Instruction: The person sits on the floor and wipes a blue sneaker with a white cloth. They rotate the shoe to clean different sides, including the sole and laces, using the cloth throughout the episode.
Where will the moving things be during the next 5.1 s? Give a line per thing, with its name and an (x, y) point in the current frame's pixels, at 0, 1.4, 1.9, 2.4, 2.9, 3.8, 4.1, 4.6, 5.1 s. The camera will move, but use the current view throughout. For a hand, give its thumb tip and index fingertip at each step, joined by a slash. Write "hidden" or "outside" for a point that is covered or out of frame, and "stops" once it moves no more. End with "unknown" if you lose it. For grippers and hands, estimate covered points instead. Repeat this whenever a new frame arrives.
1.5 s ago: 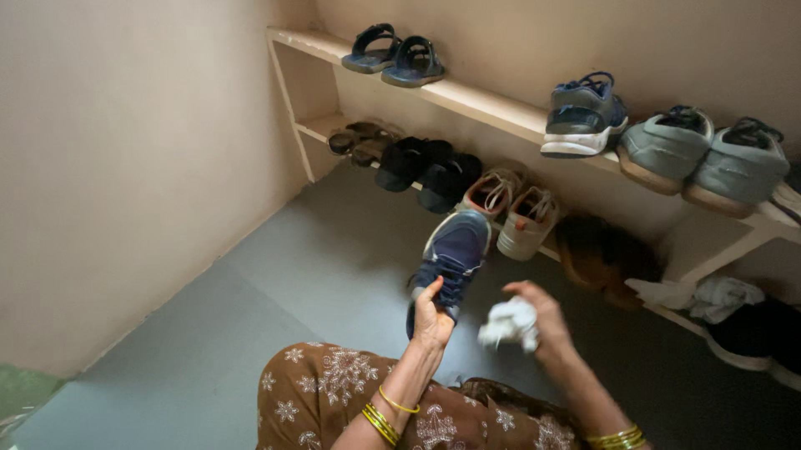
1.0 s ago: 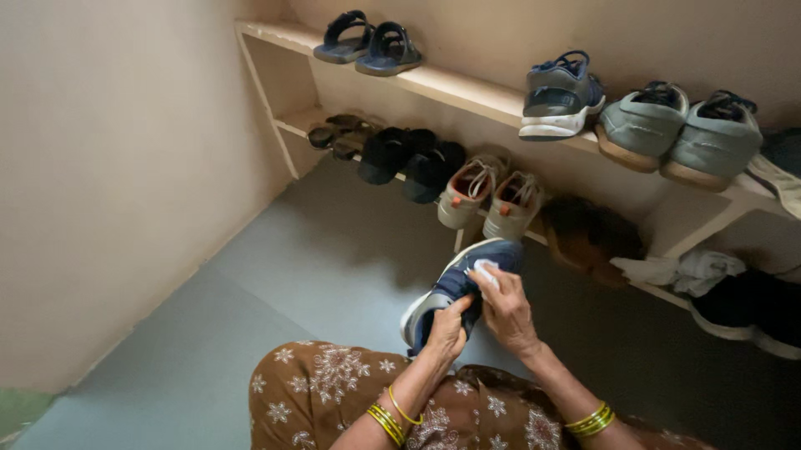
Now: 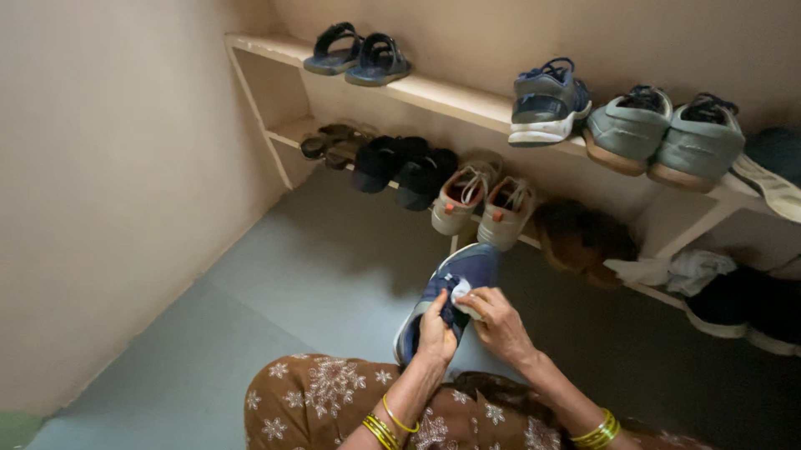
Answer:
navy blue sneaker with white sole: (446, 297) (434, 281) (449, 295) (451, 313) (471, 317) (451, 296) (440, 285) stops
white wiping cloth: (463, 296) (454, 350) (448, 305) (462, 299) (440, 314) (469, 280) (478, 285) (459, 346) (460, 335)
left hand: (445, 289)/(456, 285) (410, 283)/(424, 273) (443, 296)/(456, 294) (476, 332)/(481, 331) (487, 355)/(486, 352) (425, 286)/(451, 282) (406, 284)/(424, 284) stops
right hand: (478, 310)/(461, 293) (461, 354)/(444, 335) (460, 318)/(450, 311) (473, 308)/(462, 299) (446, 332)/(434, 324) (484, 299)/(464, 283) (486, 301)/(475, 283) (445, 347)/(450, 344) (446, 341)/(456, 328)

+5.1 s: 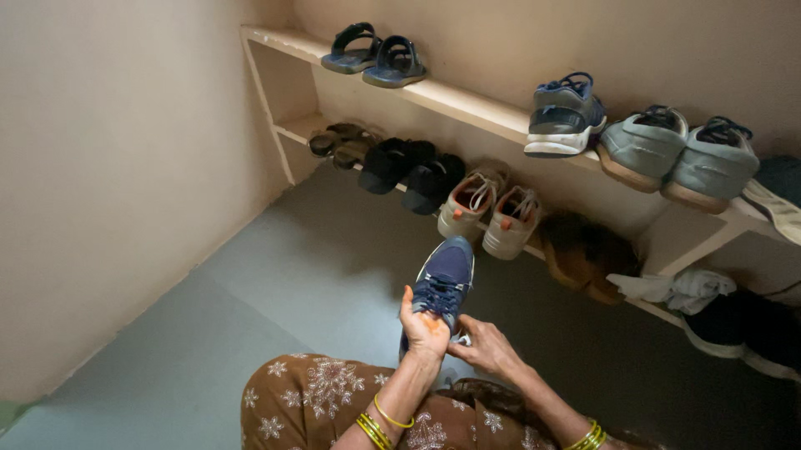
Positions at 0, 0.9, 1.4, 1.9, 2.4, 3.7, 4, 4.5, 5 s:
navy blue sneaker with white sole: (439, 290) (474, 338) (456, 327) (453, 331) (464, 334) (441, 300) (432, 309) (445, 302) (452, 309)
white wiping cloth: (462, 339) (508, 303) (489, 309) (503, 326) (508, 345) hidden hidden (447, 382) (465, 302)
left hand: (405, 288)/(429, 281) (470, 296)/(465, 310) (445, 280)/(444, 306) (438, 278)/(443, 311) (468, 294)/(465, 298) (442, 294)/(455, 298) (436, 299)/(449, 303) (434, 296)/(448, 294) (487, 337)/(487, 328)
right hand: (447, 345)/(458, 332) (513, 280)/(505, 283) (494, 316)/(485, 310) (500, 319)/(488, 307) (483, 338)/(486, 322) (449, 362)/(460, 356) (448, 367)/(454, 357) (449, 368)/(452, 354) (459, 323)/(444, 315)

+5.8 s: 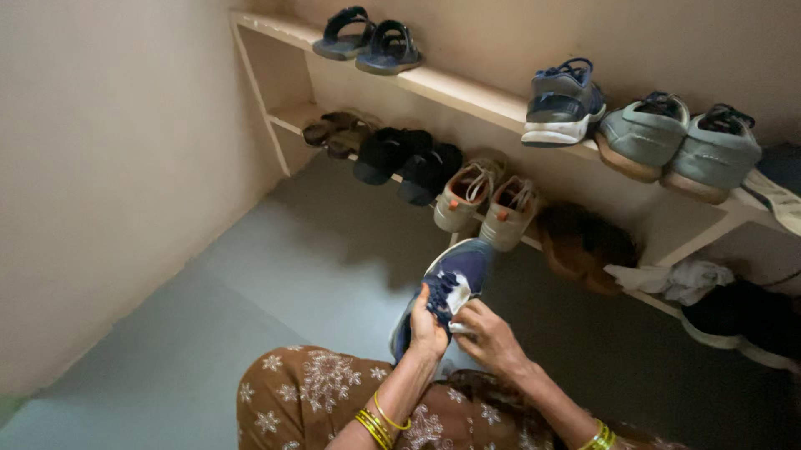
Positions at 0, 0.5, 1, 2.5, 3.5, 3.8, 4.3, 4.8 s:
navy blue sneaker with white sole: (444, 294) (433, 284) (425, 289) (450, 309) (450, 287) (452, 279) (418, 274) (441, 283)
white wiping cloth: (458, 297) (456, 346) (476, 305) (443, 287) (453, 277) (497, 264) (466, 280) (470, 268)
left hand: (424, 283)/(445, 278) (403, 283)/(420, 276) (400, 289)/(417, 280) (488, 329)/(477, 309) (428, 280)/(446, 274) (414, 279)/(437, 271) (390, 277)/(406, 265) (414, 281)/(435, 275)
right hand: (462, 331)/(456, 310) (451, 353)/(448, 343) (484, 301)/(483, 294) (456, 306)/(447, 298) (466, 299)/(463, 288) (499, 261)/(499, 253) (471, 281)/(468, 272) (481, 278)/(480, 268)

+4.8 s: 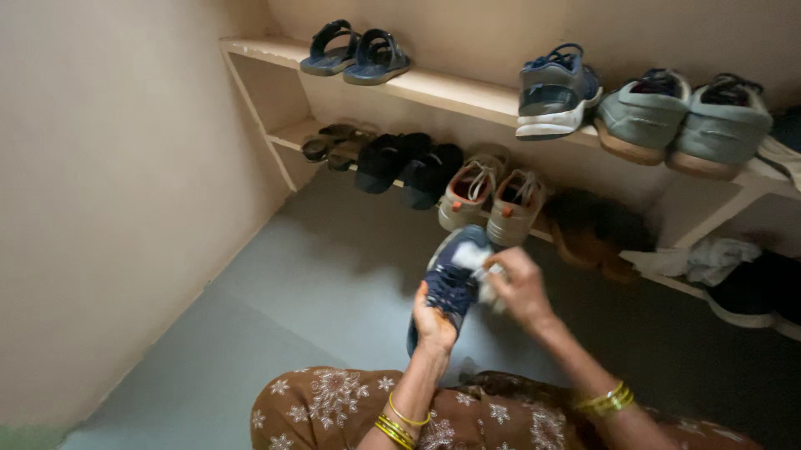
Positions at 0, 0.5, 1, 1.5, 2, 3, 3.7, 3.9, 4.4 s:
navy blue sneaker with white sole: (451, 283) (460, 298) (455, 316) (462, 307) (470, 271) (467, 274) (473, 305) (493, 303) (467, 305)
white wiping cloth: (478, 266) (503, 245) (487, 271) (526, 278) (517, 286) (466, 285) (523, 255) (477, 295) (468, 280)
left hand: (423, 282)/(444, 275) (449, 291)/(463, 288) (489, 323)/(487, 322) (481, 303)/(492, 302) (434, 269)/(459, 260) (439, 274)/(465, 268) (504, 315)/(507, 316) (506, 333)/(505, 324) (498, 321)/(499, 314)
right hand: (490, 276)/(488, 265) (514, 262)/(510, 248) (495, 285)/(482, 278) (530, 277)/(525, 264) (527, 298)/(529, 275) (490, 310)/(480, 284) (535, 272)/(523, 254) (461, 321)/(438, 309) (496, 304)/(485, 293)

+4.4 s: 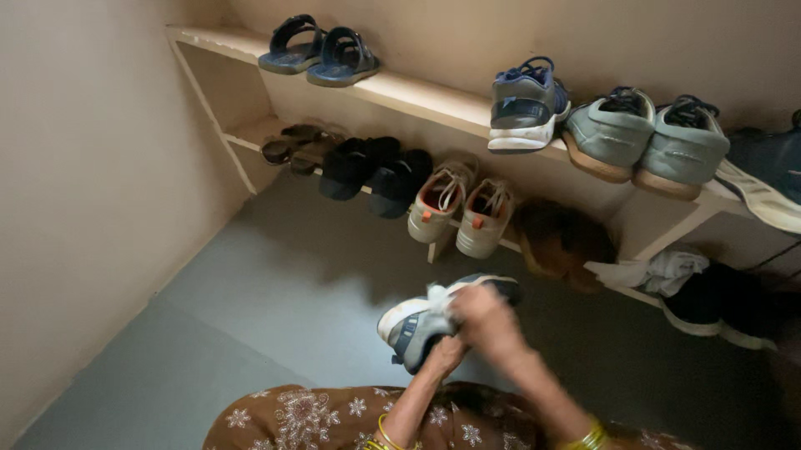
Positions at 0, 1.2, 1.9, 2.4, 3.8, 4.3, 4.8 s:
navy blue sneaker with white sole: (441, 320) (415, 288) (406, 286) (421, 303) (442, 333) (426, 317) (436, 307)
white wiping cloth: (439, 299) (431, 343) (433, 345) (422, 298) (425, 288) (476, 267) (464, 275)
left hand: (472, 335)/(473, 326) (367, 304)/(407, 290) (365, 295)/(395, 278) (393, 287)/(419, 281) (473, 346)/(469, 341) (444, 310)/(458, 307) (412, 294)/(435, 288)
right hand: (469, 323)/(457, 312) (444, 358)/(436, 338) (443, 346)/(433, 330) (456, 311)/(440, 298) (444, 327)/(422, 315) (485, 305)/(468, 286) (483, 294)/(472, 274)

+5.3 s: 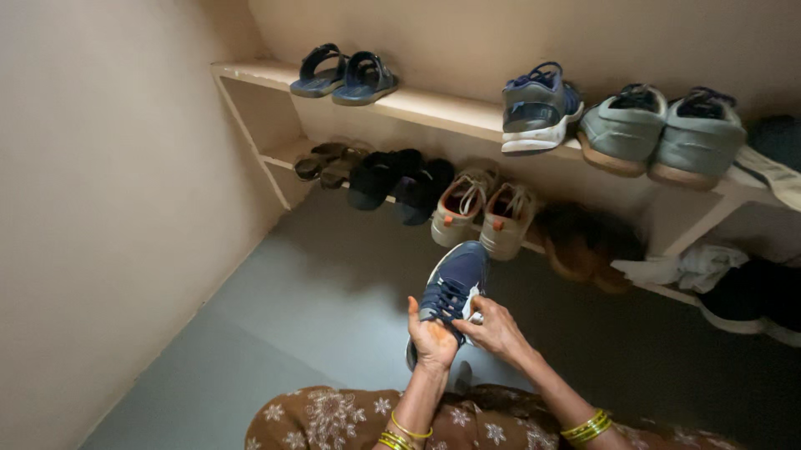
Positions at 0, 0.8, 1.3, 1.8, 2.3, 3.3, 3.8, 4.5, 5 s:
navy blue sneaker with white sole: (449, 296) (439, 337) (465, 379) (485, 299) (475, 295) (501, 283) (506, 317) (516, 306) (502, 308)
white wiping cloth: (473, 307) (471, 320) (510, 290) (520, 268) (514, 275) (485, 344) (547, 296) hidden hidden
left hand: (409, 298)/(440, 289) (459, 343)/(470, 326) (458, 338)/(464, 340) (474, 249)/(475, 271) (444, 257)/(461, 263) (467, 258)/(478, 262) (485, 265)/(495, 287) (516, 314)/(509, 333) (464, 296)/(492, 288)
right hand: (457, 324)/(472, 317) (469, 361)/(467, 333) (514, 315)/(519, 271) (554, 285)/(533, 265) (533, 296)/(524, 279) (508, 357)/(498, 348) (561, 313)/(547, 298) (540, 359)/(529, 346) (522, 382)/(517, 376)

